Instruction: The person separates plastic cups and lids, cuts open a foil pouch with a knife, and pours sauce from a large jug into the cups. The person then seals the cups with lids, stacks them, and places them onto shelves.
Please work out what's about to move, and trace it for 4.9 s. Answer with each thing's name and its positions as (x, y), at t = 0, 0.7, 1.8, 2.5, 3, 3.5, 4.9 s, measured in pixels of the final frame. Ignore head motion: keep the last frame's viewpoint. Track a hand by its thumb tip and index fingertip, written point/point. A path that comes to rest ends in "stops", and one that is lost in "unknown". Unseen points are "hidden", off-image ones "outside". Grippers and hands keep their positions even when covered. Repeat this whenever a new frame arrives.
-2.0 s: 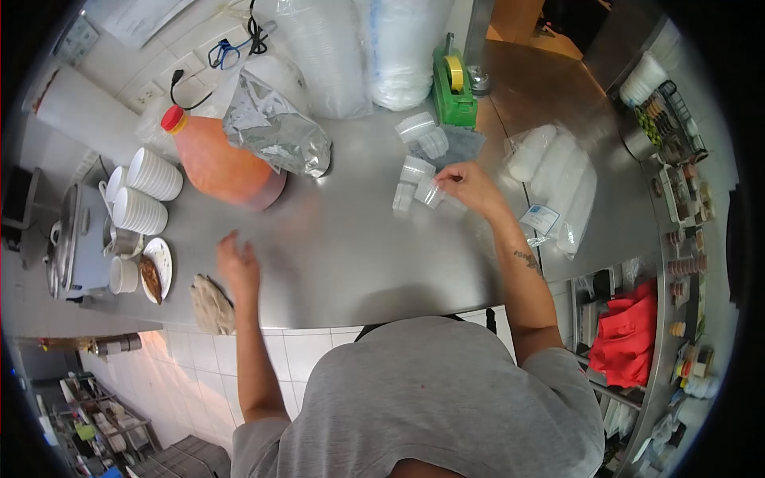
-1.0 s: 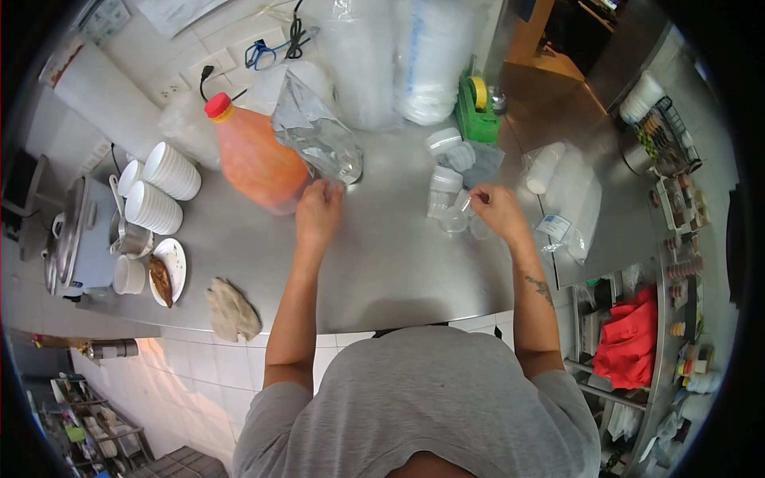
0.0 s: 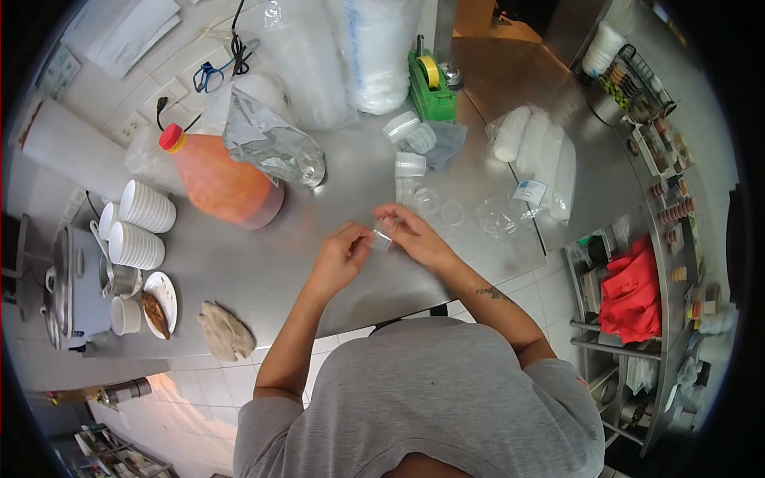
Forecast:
foil pouch with green and red label: (271, 141) (271, 141) (271, 141) (271, 141) (282, 137) (271, 103) hidden
small clear plastic cup: (379, 241) (354, 185) (367, 173) stops
small clear plastic cup: (382, 237) (364, 233) hidden (338, 176) stops
small clear plastic cup: (424, 201) (424, 201) (439, 208) hidden hidden hidden (357, 196)
small clear plastic cup: (424, 203) (424, 203) (444, 210) (399, 204) (370, 201) stops
left hand: (366, 242)/(371, 236) (345, 201)/(348, 188) (427, 208)/(426, 201) (366, 273)/(359, 243) (300, 161)/(301, 172) (261, 171)/(232, 145) unknown
right hand: (380, 226)/(376, 212) (378, 250)/(373, 217) (439, 209)/(441, 197) (441, 183)/(446, 158) (313, 183)/(309, 146) (286, 136)/(286, 130) (402, 112)/(372, 139)

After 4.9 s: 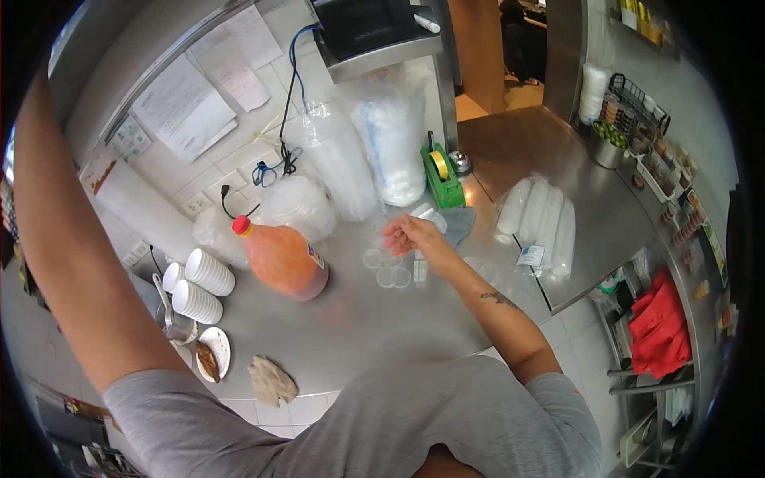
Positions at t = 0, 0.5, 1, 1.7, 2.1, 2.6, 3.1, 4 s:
left hand: (98, 34)/(102, 35) (189, 23)/(180, 24) outside outside unknown
right hand: (403, 216)/(386, 235) (434, 234)/(429, 240) (436, 238)/(432, 244) (496, 279)/(495, 281) (494, 292)/(494, 291) (491, 293)/(492, 292) (494, 296)/(493, 295) (376, 416)/(396, 422)

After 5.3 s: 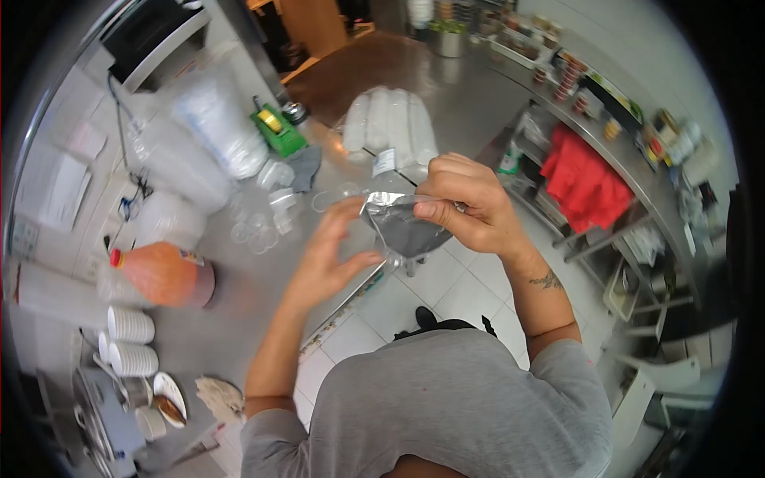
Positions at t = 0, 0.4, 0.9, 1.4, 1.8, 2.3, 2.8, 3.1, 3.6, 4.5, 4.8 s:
foil pouch with yellow label: (406, 221) (479, 294) (614, 376) (631, 475) outside outside hidden hidden hidden hidden hidden
left hand: (370, 245)/(363, 226) (442, 270)/(448, 270) (574, 331)/(581, 328) (653, 461)/(655, 456) outside unknown
right hand: (416, 208)/(427, 201) (518, 282)/(523, 280) (649, 410)/(650, 410) outside outside outside unknown

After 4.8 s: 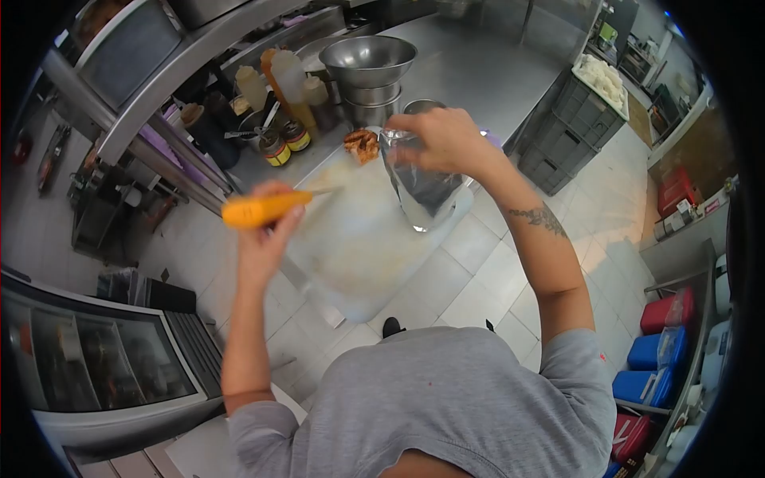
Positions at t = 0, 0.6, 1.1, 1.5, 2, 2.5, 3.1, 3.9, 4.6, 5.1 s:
foil pouch with yellow label: (421, 179) (425, 184) (434, 171) (419, 170) (386, 189) (381, 212) (378, 217) (396, 167) (417, 182) (370, 145)
knife with orange handle: (293, 200) (338, 258) (343, 228) (335, 230) stops
left hand: (296, 208)/(282, 190) (346, 309)/(325, 288) (336, 271)/(321, 243) (359, 174)/(336, 145) (382, 178)/(374, 139) (346, 251)/(346, 239) (341, 239)/(346, 226) (359, 182)/(369, 175) (394, 172)/(410, 163) (309, 153)/(304, 153)
right hand: (404, 150)/(397, 133) (409, 148)/(407, 135) (429, 121)/(427, 112) (507, 125)/(505, 116) (400, 176)/(392, 159) (404, 204)/(410, 191) (399, 214)/(410, 196) (423, 156)/(414, 164) (447, 155)/(432, 177) (453, 175)/(435, 183)

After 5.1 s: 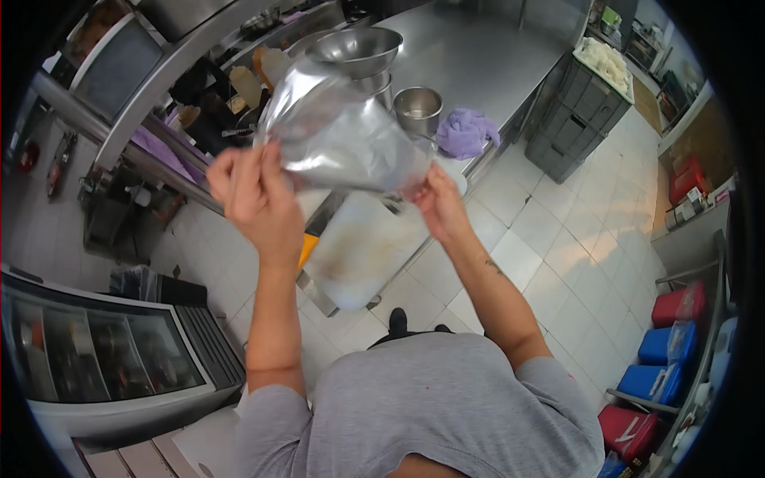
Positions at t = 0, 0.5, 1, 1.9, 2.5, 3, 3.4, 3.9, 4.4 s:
foil pouch with yellow label: (341, 134) (353, 169) (350, 185) (368, 197) (378, 181) (331, 199) (330, 204) (332, 207) (328, 211)
knife with orange handle: (320, 220) (320, 220) (320, 224) (311, 219) (311, 219) (306, 229) (277, 212) (289, 225) (280, 252)
left hand: (271, 147)/(268, 147) (351, 243)/(356, 241) (308, 261)/(299, 238) (366, 234)/(361, 212) (348, 234)/(350, 219) (308, 261)/(296, 245) (285, 296)/(266, 268) (297, 319)/(266, 284) (284, 344)/(256, 305)
right hand: (436, 160)/(418, 169) (327, 110)/(346, 103) (337, 161)/(344, 139) (375, 170)/(372, 162) (401, 149)/(393, 143) (319, 178)/(306, 168) (301, 184)/(304, 174) (302, 180)/(305, 179) (298, 185)/(299, 182)

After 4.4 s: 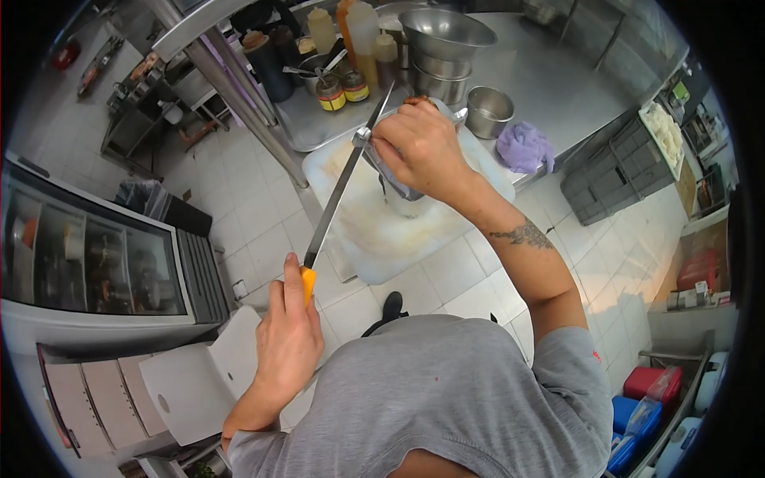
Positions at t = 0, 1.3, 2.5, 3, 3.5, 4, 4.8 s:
foil pouch with yellow label: (400, 177) (454, 174) outside hidden hidden hidden hidden
knife with orange handle: (335, 203) (364, 133) hidden hidden hidden hidden hidden
left hand: (308, 301)/(291, 251) (273, 148)/(271, 141) outside outside unknown
right hand: (377, 141)/(381, 138) (476, 167)/(493, 168) outside unknown

